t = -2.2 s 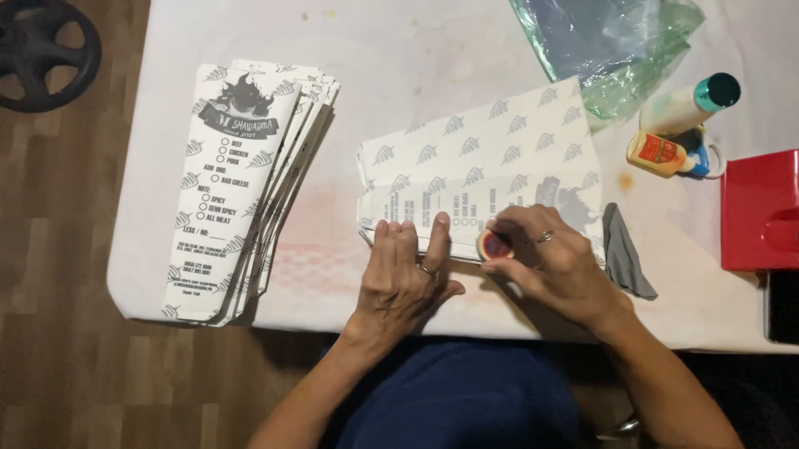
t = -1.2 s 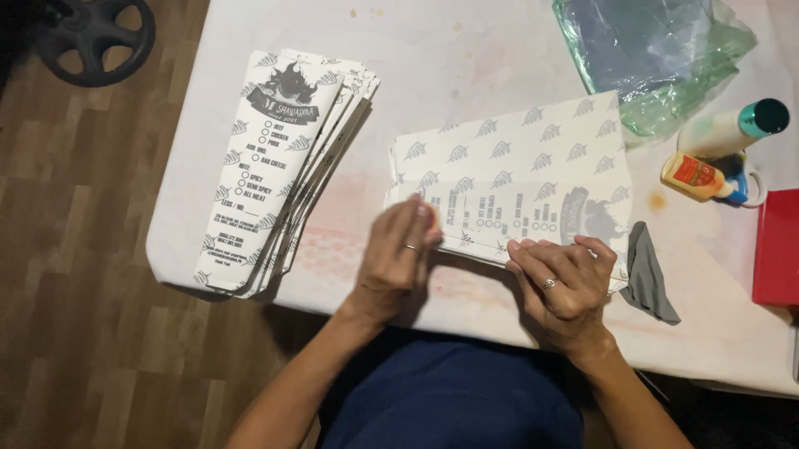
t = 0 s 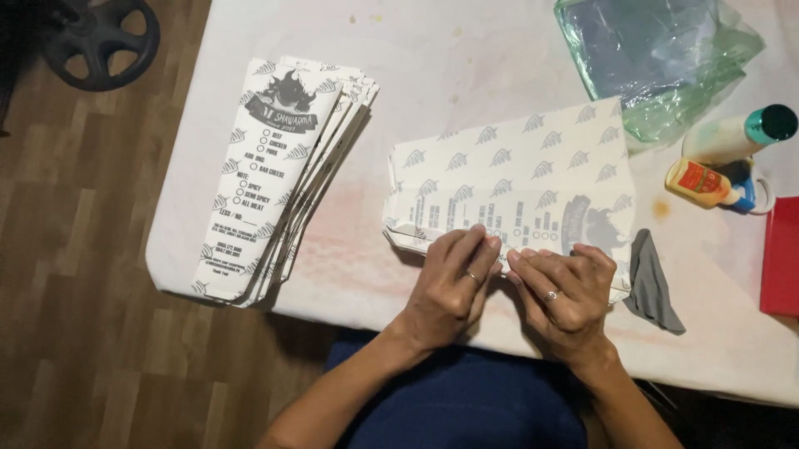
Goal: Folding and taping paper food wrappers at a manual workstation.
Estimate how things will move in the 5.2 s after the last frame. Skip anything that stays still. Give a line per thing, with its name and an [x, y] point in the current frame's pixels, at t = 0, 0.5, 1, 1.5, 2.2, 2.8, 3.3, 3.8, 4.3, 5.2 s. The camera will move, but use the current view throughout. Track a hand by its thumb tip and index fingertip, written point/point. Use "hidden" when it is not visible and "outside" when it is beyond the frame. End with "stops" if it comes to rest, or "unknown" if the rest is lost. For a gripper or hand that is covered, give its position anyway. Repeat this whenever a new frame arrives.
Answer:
printed paper shawarma wrapper: [512, 200] [510, 198] [508, 195] [507, 190] [498, 204] [505, 209] [509, 213] [511, 215] [513, 216] [516, 222]
left hand: [506, 260]/[501, 240] [359, 215]/[350, 188] [485, 279]/[495, 263] [511, 274]/[496, 229] [506, 271]/[491, 228] [462, 236]/[464, 225] [439, 214]/[445, 210] [438, 209]/[443, 210] [447, 213]/[453, 212] [445, 210]/[464, 213]
right hand: [509, 263]/[510, 258] [506, 260]/[508, 256] [508, 249]/[506, 250] [513, 180]/[524, 191] [532, 160]/[529, 157] [494, 228]/[500, 232] [503, 234]/[504, 235] [560, 252]/[559, 251] [566, 242]/[572, 238] [585, 265]/[590, 265]

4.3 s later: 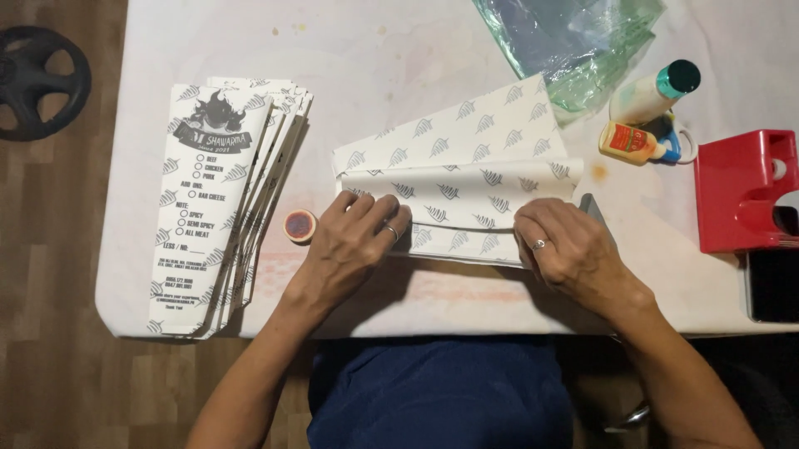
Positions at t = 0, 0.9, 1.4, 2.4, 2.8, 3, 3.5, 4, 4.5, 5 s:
small round cap with red centre: [300, 226] [300, 226] [300, 226] hidden hidden hidden hidden hidden [566, 170] [585, 180]
printed paper shawarma wrapper: [462, 210] [465, 215] [462, 218] [465, 214] [440, 207] [442, 207] [445, 212] [449, 211] stops
left hand: [398, 217]/[404, 215] [396, 214]/[414, 215] [416, 226]/[434, 220] [434, 225]/[433, 219] [439, 254]/[444, 245] [445, 257]/[455, 249] [416, 258]/[464, 220] [446, 256]/[467, 239] [444, 261]/[475, 223] [443, 259]/[463, 237]
right hand: [517, 226]/[522, 221] [536, 245]/[540, 245] [531, 256]/[515, 241] [287, 245]/[280, 234] [424, 196]/[390, 189] [391, 189]/[377, 178] [484, 193]/[468, 167] [345, 191]/[334, 187] [565, 186]/[559, 172] [342, 193]/[333, 192]

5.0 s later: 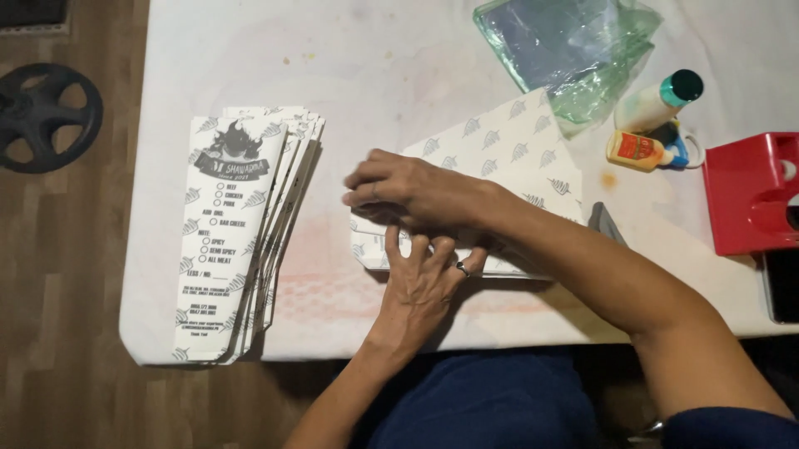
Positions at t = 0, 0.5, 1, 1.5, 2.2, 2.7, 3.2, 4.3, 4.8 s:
small round cap with red centre: [599, 187] [617, 195] [617, 196] [614, 196] [622, 197] stops
printed paper shawarma wrapper: [469, 224] [477, 224] [478, 227] [225, 209] [220, 228] [220, 238] stops
printed paper shawarma wrapper: [481, 152] [481, 152] [481, 152] [481, 152] [481, 152] [470, 197] stops
left hand: [460, 271]/[480, 248] [471, 264]/[489, 230] [460, 240]/[481, 223] [168, 242]/[179, 223] [273, 266]/[194, 235] [446, 264]/[448, 249] [459, 261]/[458, 252] [458, 264]/[459, 251] [465, 263]/[460, 248]
right hand: [361, 211]/[353, 210] [612, 201]/[611, 182] [611, 200]/[614, 181] [608, 203]/[616, 176] [499, 270]/[500, 251] [488, 267]/[492, 254] [485, 267]/[493, 254] [483, 267]/[487, 253] [502, 271]/[499, 254]

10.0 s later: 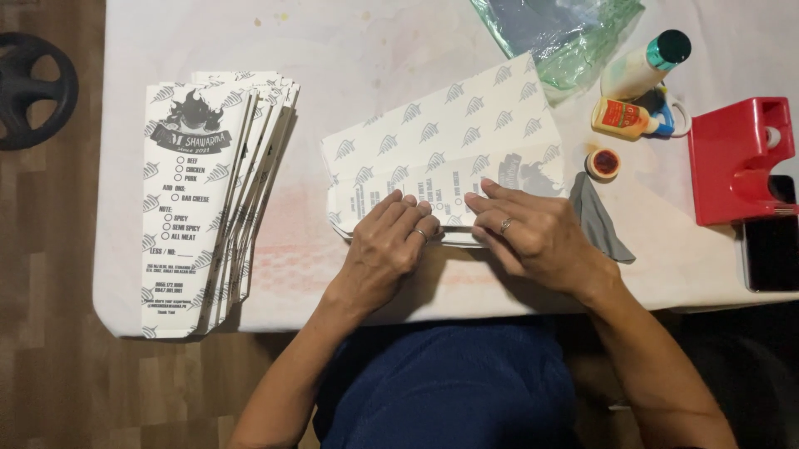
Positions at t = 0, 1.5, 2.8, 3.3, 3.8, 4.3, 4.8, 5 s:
left hand: [439, 222]/[434, 221] [349, 223]/[346, 223] [349, 211]/[328, 216] [374, 242]/[384, 221] [403, 259]/[426, 219] [408, 255]/[453, 218] [382, 240]/[466, 223] [370, 240]/[467, 223]
right hand: [469, 229]/[476, 228] [426, 231]/[435, 235] [435, 220]/[436, 213] [442, 222]/[451, 217] [471, 221]/[473, 220] [470, 224]/[475, 215] [493, 221]/[504, 220] [500, 225]/[516, 221]

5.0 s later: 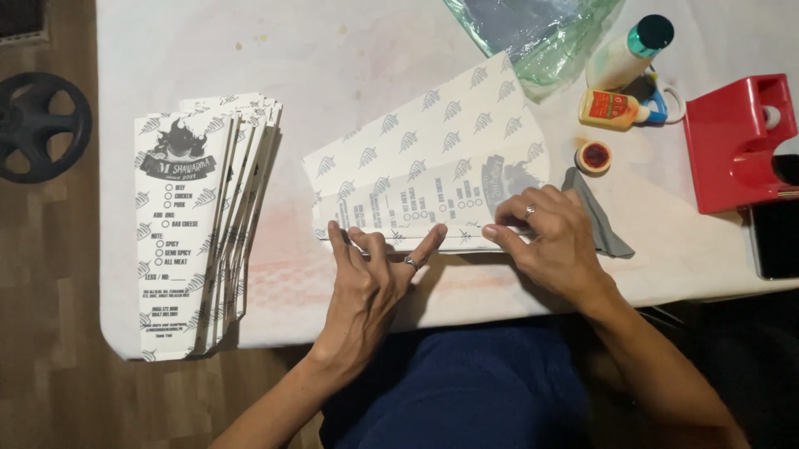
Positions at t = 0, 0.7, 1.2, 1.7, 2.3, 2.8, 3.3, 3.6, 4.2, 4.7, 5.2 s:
small round cap with red centre: [593, 157] [590, 155] [521, 233] [520, 227] [421, 232] [410, 235] [369, 231] [405, 228] [265, 233] [279, 232] hidden
printed paper shawarma wrapper: [436, 167] [439, 169] [432, 169] [428, 169] [418, 175] [408, 177] [412, 178] [413, 182] [423, 187] stops
left hand: [353, 253]/[446, 230] [361, 254]/[445, 229] [361, 251]/[440, 227] [360, 250]/[436, 227] [409, 282]/[372, 232] [398, 272]/[357, 220] [393, 260]/[371, 225] [419, 239]/[401, 228] [272, 235]/[256, 229] [285, 234]/[273, 229] [296, 228]/[284, 223]
right hand: [486, 228]/[502, 223] [575, 165]/[592, 157] [517, 257]/[513, 232] [514, 244]/[513, 228] [412, 249]/[404, 220] [398, 257]/[396, 214] [407, 258]/[412, 234] [427, 249]/[426, 244] [432, 245]/[423, 246] [433, 244]/[427, 244] [427, 251]/[424, 245]

